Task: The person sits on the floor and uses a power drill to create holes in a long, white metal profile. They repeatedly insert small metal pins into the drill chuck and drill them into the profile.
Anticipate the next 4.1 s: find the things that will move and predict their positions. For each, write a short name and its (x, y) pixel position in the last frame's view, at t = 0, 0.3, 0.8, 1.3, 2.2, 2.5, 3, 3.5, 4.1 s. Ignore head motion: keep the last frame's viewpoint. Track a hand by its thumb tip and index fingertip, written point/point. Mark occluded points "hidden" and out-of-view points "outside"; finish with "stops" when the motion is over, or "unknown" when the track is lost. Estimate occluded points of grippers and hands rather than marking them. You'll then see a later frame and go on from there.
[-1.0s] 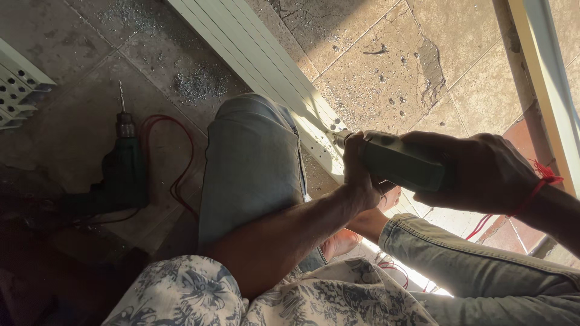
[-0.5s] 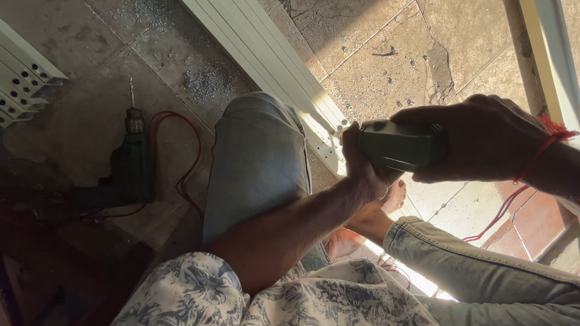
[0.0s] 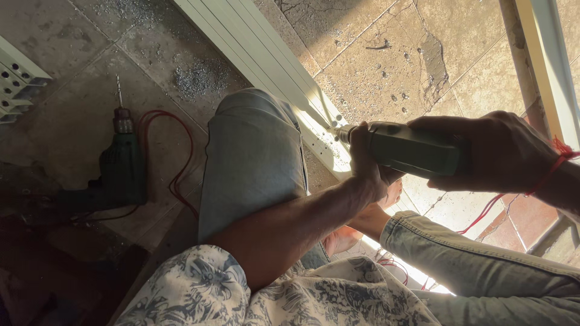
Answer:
green power drill with stepped bit: (403, 149) (400, 159) (393, 139) (406, 144) (398, 145) (429, 155) (419, 166) (409, 173) (402, 171)
left hand: (361, 123)/(388, 131) (357, 130)/(386, 135) (350, 118)/(385, 122) (358, 121)/(391, 126) (354, 121)/(385, 125) (378, 123)/(407, 130) (382, 135)/(402, 143) (369, 142)/(397, 153) (360, 145)/(392, 150)
right hand: (428, 186)/(413, 126) (413, 192)/(401, 138) (411, 172)/(393, 116) (424, 182)/(407, 123) (415, 179)/(398, 122) (455, 198)/(437, 129) (442, 212)/(438, 148) (425, 210)/(415, 150) (420, 205)/(403, 151)

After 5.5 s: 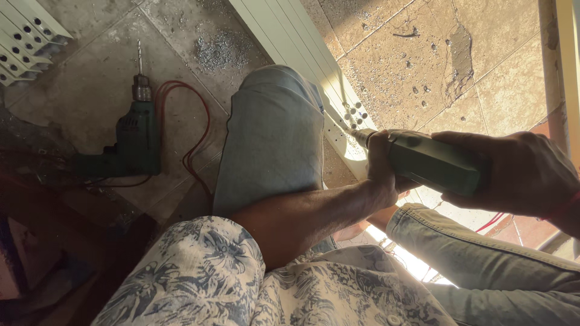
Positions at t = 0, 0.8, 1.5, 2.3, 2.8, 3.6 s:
green power drill with stepped bit: (426, 161) (419, 160) (409, 164) (410, 161) (405, 157) (426, 145)
left hand: (383, 130)/(409, 141) (376, 130)/(408, 138) (371, 134)/(404, 143) (370, 130)/(400, 139) (366, 128)/(396, 136) (430, 119)/(439, 108)
right hand: (441, 196)/(438, 140) (433, 191)/(428, 138) (431, 195)/(421, 146) (426, 193)/(413, 142) (422, 192)/(414, 134) (462, 207)/(444, 177)

